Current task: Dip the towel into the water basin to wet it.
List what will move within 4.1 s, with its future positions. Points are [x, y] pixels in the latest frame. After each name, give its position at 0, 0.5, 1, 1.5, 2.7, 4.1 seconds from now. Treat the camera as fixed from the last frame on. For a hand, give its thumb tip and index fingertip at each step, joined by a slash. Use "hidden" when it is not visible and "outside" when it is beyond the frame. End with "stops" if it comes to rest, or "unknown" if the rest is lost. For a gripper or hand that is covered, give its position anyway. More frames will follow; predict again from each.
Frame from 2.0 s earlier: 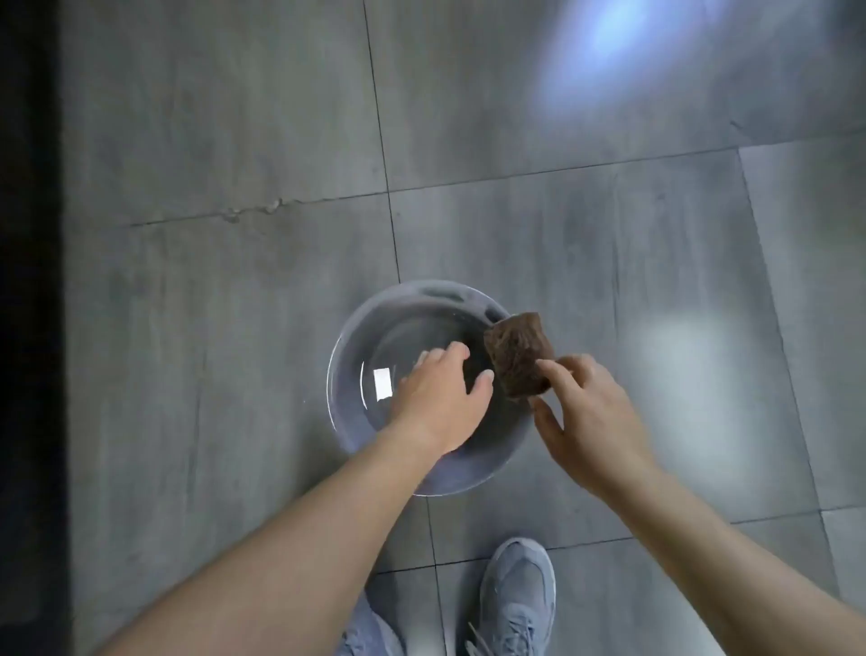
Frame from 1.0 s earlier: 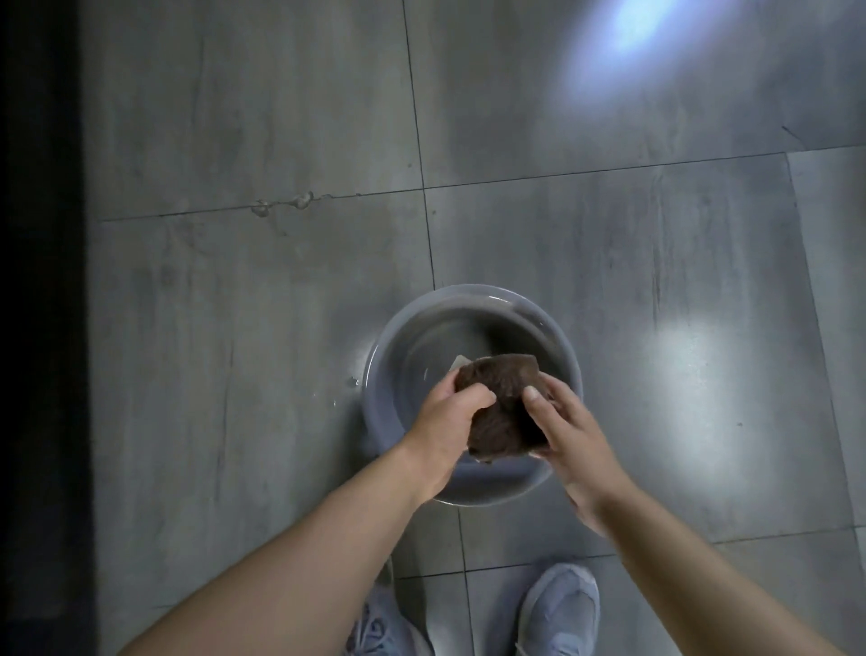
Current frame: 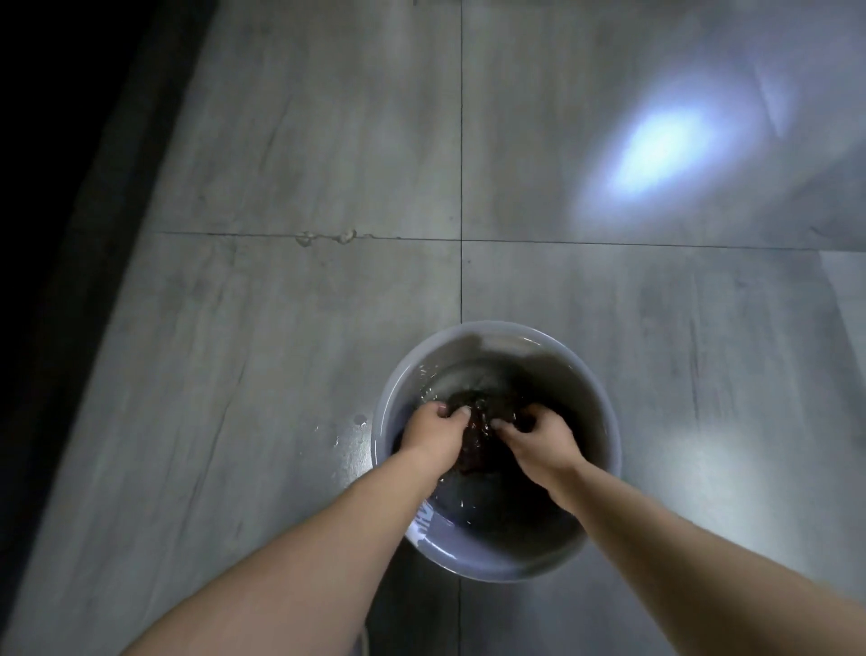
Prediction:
small brown towel: [482, 430] [505, 418] [504, 409] [514, 417] [499, 430] [506, 440]
left hand: [470, 407]/[465, 418] [493, 400]/[488, 384] [493, 435]/[514, 363] [499, 444]/[490, 435] [481, 373]/[485, 411] [496, 400]/[493, 419]
right hand: [493, 420]/[501, 419] [527, 405]/[509, 391] [495, 440]/[491, 386] [523, 436]/[527, 433] [503, 384]/[492, 401] [519, 413]/[507, 390]

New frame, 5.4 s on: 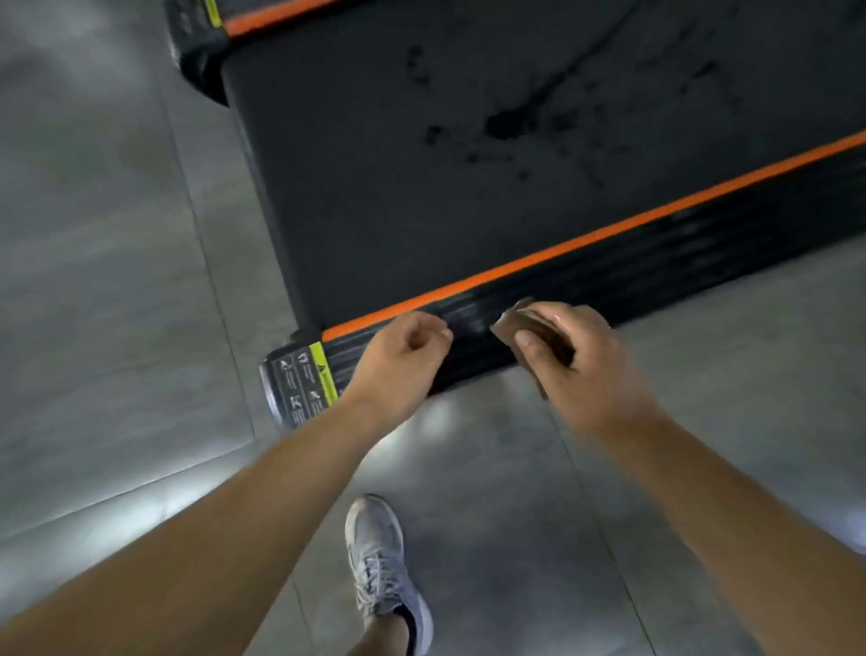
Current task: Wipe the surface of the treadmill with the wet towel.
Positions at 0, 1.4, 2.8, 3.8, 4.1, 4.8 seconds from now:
small brown towel: [533, 338] [264, 48] [237, 106] [252, 104] [265, 112] [266, 177]
left hand: [447, 331]/[454, 334] [273, 146]/[242, 121] [279, 161]/[237, 139] [285, 201]/[247, 179] [288, 210]/[251, 187] [285, 228]/[258, 204]
right hand: [522, 338]/[522, 313] [257, 49]/[258, 38] [231, 119]/[227, 117] [244, 111]/[248, 103] [255, 114]/[256, 107] [262, 177]/[257, 177]

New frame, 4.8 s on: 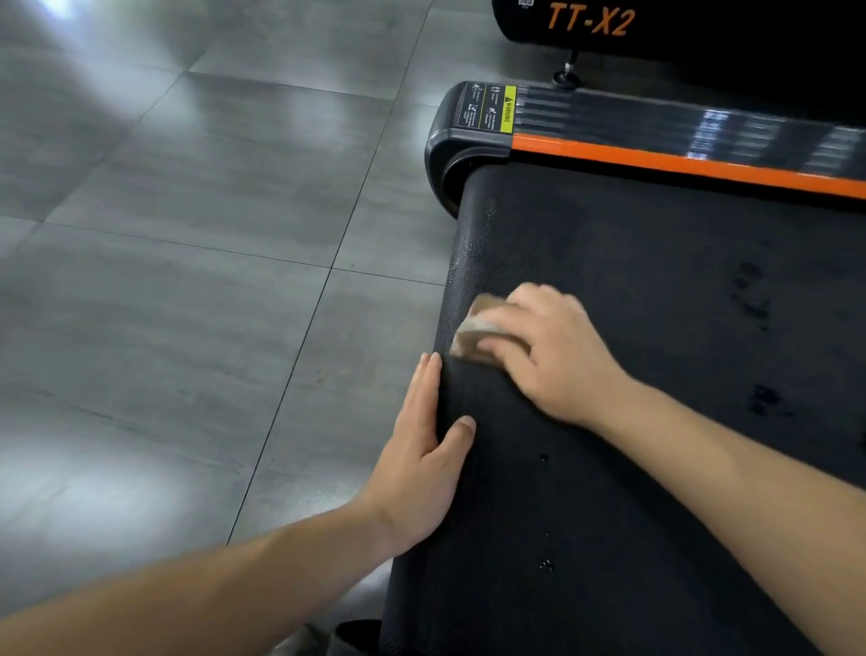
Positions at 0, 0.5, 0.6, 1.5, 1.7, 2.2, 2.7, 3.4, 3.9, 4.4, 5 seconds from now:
small brown towel: [482, 331] [502, 322] [482, 341] [471, 451] [452, 311] [439, 251] [441, 275] [454, 565] [541, 508] [569, 467] [573, 448]
left hand: [466, 419]/[436, 350] [447, 461]/[434, 391] [441, 455]/[433, 393] [408, 364]/[451, 364] [418, 347]/[459, 341] [419, 349]/[458, 337] [408, 365]/[450, 359] [438, 378]/[454, 375] [440, 371]/[434, 340] [487, 355]/[479, 307] [488, 356]/[481, 307]
right hand: [481, 332]/[466, 321] [495, 320]/[483, 308] [475, 348]/[465, 336] [460, 473]/[450, 456] [442, 319]/[432, 309] [421, 248]/[420, 243] [427, 271]/[431, 264] [444, 594]/[431, 573] [543, 529]/[524, 500] [566, 495]/[554, 466] [578, 465]/[552, 444]

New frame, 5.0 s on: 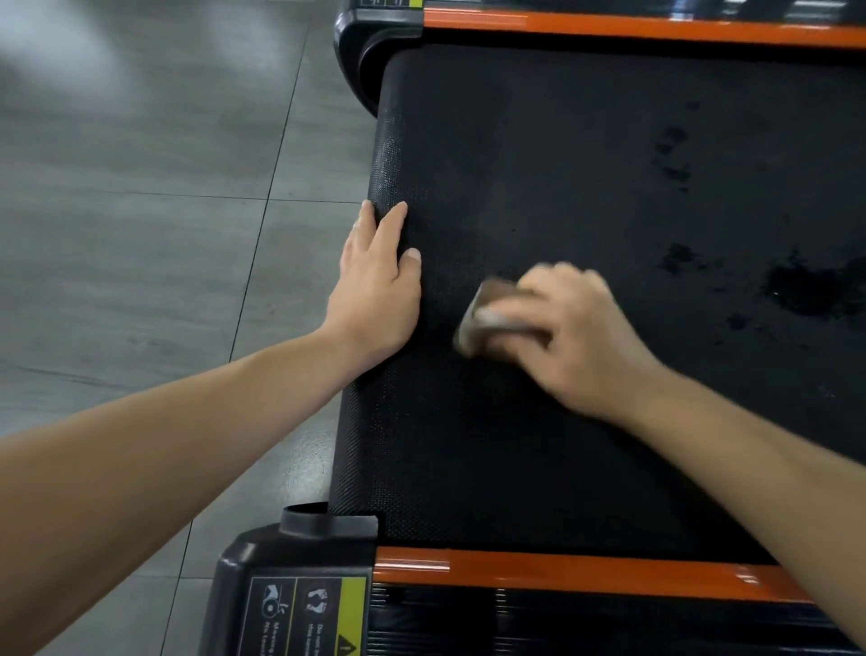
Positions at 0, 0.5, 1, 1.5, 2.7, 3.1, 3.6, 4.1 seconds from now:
small brown towel: [490, 319] [510, 216] [499, 199] [490, 174] [508, 54] [519, 45] [507, 79] [537, 68]
left hand: [408, 247]/[399, 200] [408, 247]/[399, 201] [436, 212]/[428, 167] [435, 212]/[428, 164] [476, 197]/[447, 142] stops
right hand: [493, 332]/[473, 320] [495, 215]/[497, 209] [488, 201]/[501, 209] [483, 170]/[488, 185] [494, 34]/[503, 47] [507, 30]/[515, 50] [494, 75]/[501, 81] [525, 54]/[534, 61]

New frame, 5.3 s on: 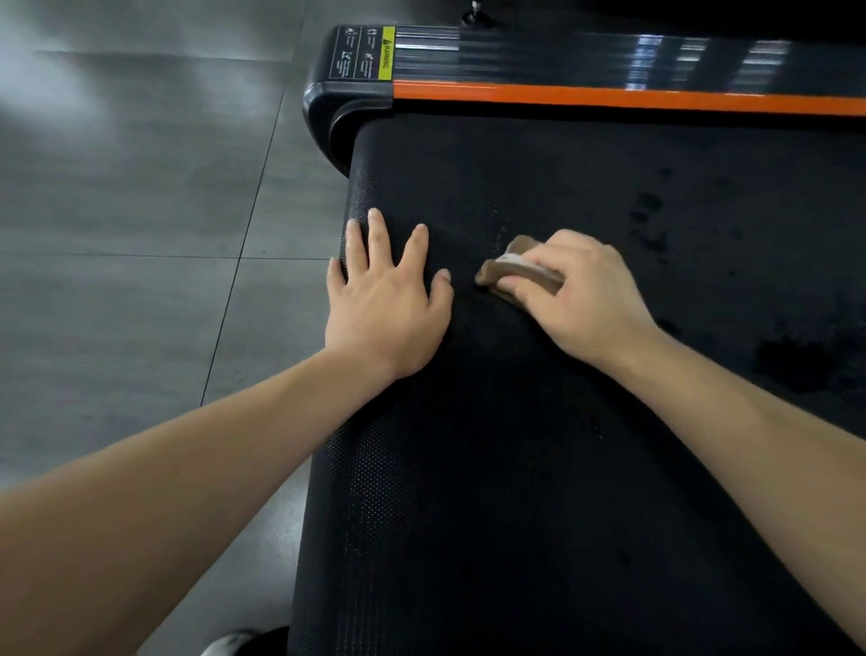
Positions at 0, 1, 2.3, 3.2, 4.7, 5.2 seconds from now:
small brown towel: [516, 272] [499, 435] [640, 569] [572, 458] [561, 292] [581, 192]
left hand: [439, 269]/[415, 222] [432, 278]/[430, 253] [461, 370]/[447, 307] [483, 364]/[463, 298] [510, 316]/[483, 245] [501, 285]/[467, 225]
right hand: [500, 273]/[511, 277] [490, 449]/[504, 446] [637, 595]/[602, 572] [567, 468]/[554, 451] [553, 292]/[553, 304] [572, 179]/[571, 182]

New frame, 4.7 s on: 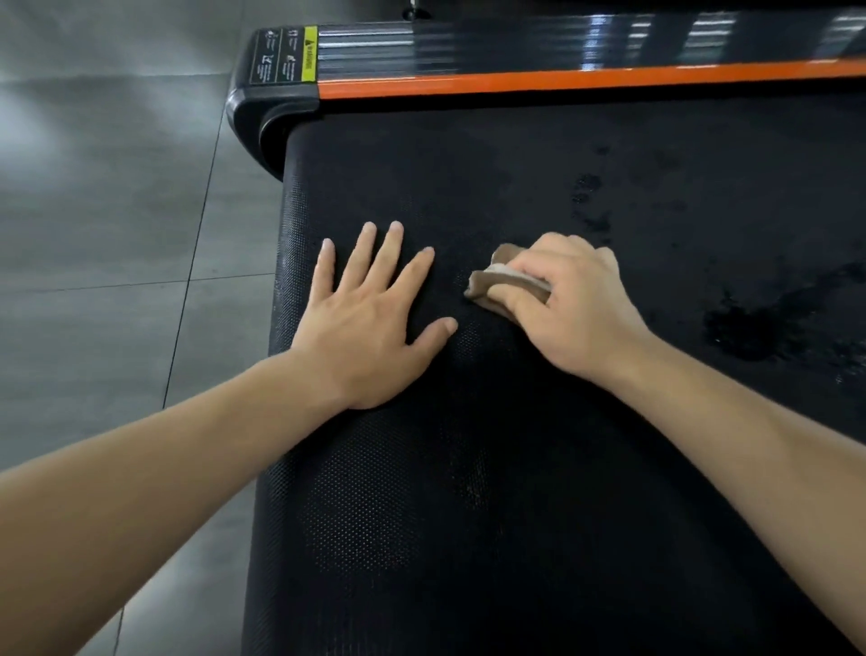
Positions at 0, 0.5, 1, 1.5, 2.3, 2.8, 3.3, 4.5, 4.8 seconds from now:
small brown towel: [502, 283] [518, 179] [450, 185] [504, 112] [533, 135] [555, 130] [564, 156] [586, 276] [591, 296]
left hand: [451, 312]/[422, 242] [441, 282]/[403, 223] [441, 282]/[400, 222] [442, 282]/[401, 222] [452, 285]/[424, 228] stops
right hand: [493, 283]/[497, 296] [507, 166]/[507, 169] [441, 180]/[441, 180] [497, 94]/[506, 103] [528, 129]/[529, 133] [546, 125]/[545, 133] [552, 147]/[549, 149] [572, 286]/[574, 290] [580, 308]/[592, 317]

